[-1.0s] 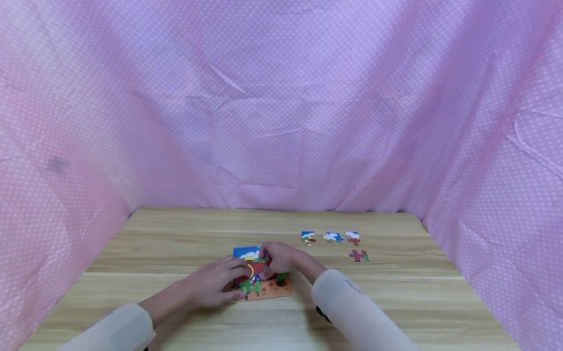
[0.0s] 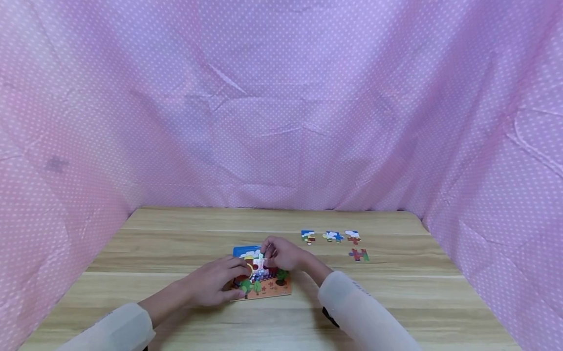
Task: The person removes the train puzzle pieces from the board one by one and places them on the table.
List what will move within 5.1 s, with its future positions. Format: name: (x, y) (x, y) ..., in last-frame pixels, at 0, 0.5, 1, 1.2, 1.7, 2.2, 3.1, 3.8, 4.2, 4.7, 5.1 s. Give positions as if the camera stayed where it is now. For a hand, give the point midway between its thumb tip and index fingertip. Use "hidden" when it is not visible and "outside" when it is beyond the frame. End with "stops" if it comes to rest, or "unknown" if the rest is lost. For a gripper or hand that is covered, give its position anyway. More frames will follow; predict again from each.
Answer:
red train-body puzzle piece with purple wheel: (259, 266) (263, 267) (284, 263) (295, 260) (319, 257) (335, 257) stops
left hand: (246, 287) (246, 288) (246, 289) (246, 289) (246, 288) (246, 288) (246, 288) (246, 288) (246, 288) (243, 280) (237, 274)
right hand: (261, 262) (269, 257) (289, 254) (300, 251) (324, 251) (339, 248) (337, 249) (332, 247) (316, 250) (291, 254) (275, 258)

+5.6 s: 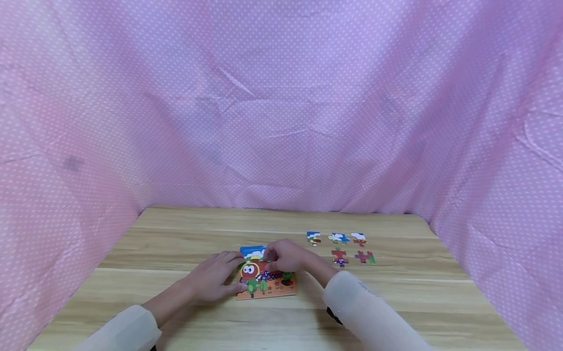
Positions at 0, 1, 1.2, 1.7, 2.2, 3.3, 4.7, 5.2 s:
train-face puzzle piece: (249, 270) (249, 268) (249, 269) (249, 267) (250, 266) (312, 252) stops
right hand: (262, 268) (254, 274) (254, 274) (255, 268) (258, 265) (320, 251) (317, 251) (290, 262)

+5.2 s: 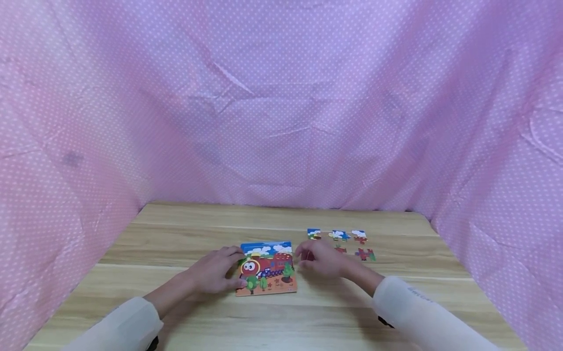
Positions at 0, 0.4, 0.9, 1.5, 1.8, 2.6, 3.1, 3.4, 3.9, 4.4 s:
left hand: (243, 271) (243, 270) (244, 271) (262, 293) stops
right hand: (295, 264) (279, 277) (281, 281) (281, 279) (280, 279) (281, 276) (281, 277) (280, 277) (284, 272) (292, 270)

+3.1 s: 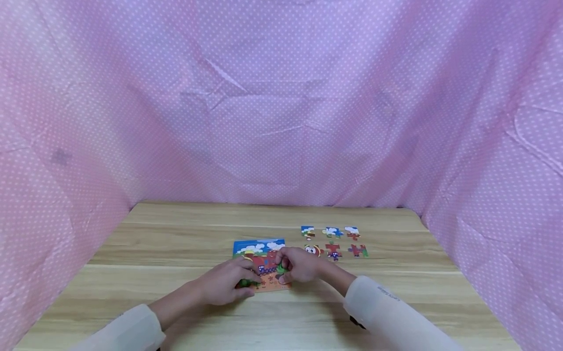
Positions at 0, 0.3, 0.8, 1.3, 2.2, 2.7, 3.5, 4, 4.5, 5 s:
corner puzzle piece with cactus and rock: (278, 276) (278, 275) (280, 276) (287, 275) (340, 278) (374, 285) (372, 280) stops
right hand: (276, 276) (275, 276) (279, 271) (287, 269) (342, 273) (379, 281) (371, 274) (371, 274) (352, 272) (315, 271)

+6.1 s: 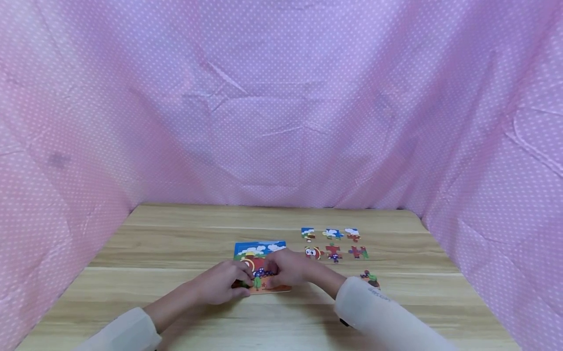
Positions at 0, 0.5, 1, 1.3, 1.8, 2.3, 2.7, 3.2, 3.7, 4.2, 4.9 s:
orange edge puzzle piece with small tree: (261, 283) (261, 282) (261, 283) (261, 283) (261, 282) (261, 281) (260, 281) (269, 278) (291, 279) (317, 283) (342, 286)
right hand: (261, 283) (261, 285) (261, 285) (261, 285) (261, 284) (260, 283) (262, 278) (275, 274) (296, 275) (324, 281) (347, 282)

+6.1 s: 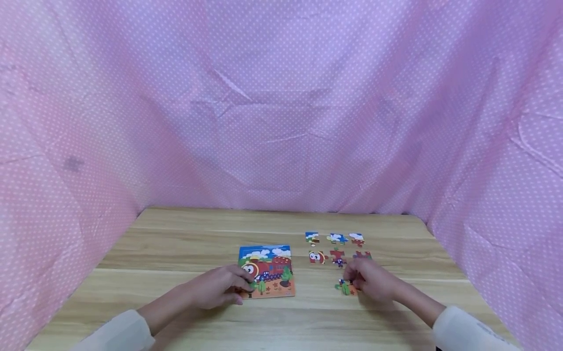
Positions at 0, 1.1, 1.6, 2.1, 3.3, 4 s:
left hand: (246, 300) (231, 293) stops
right hand: (351, 284) (294, 266) (262, 270) (247, 279) (245, 283) (248, 274)

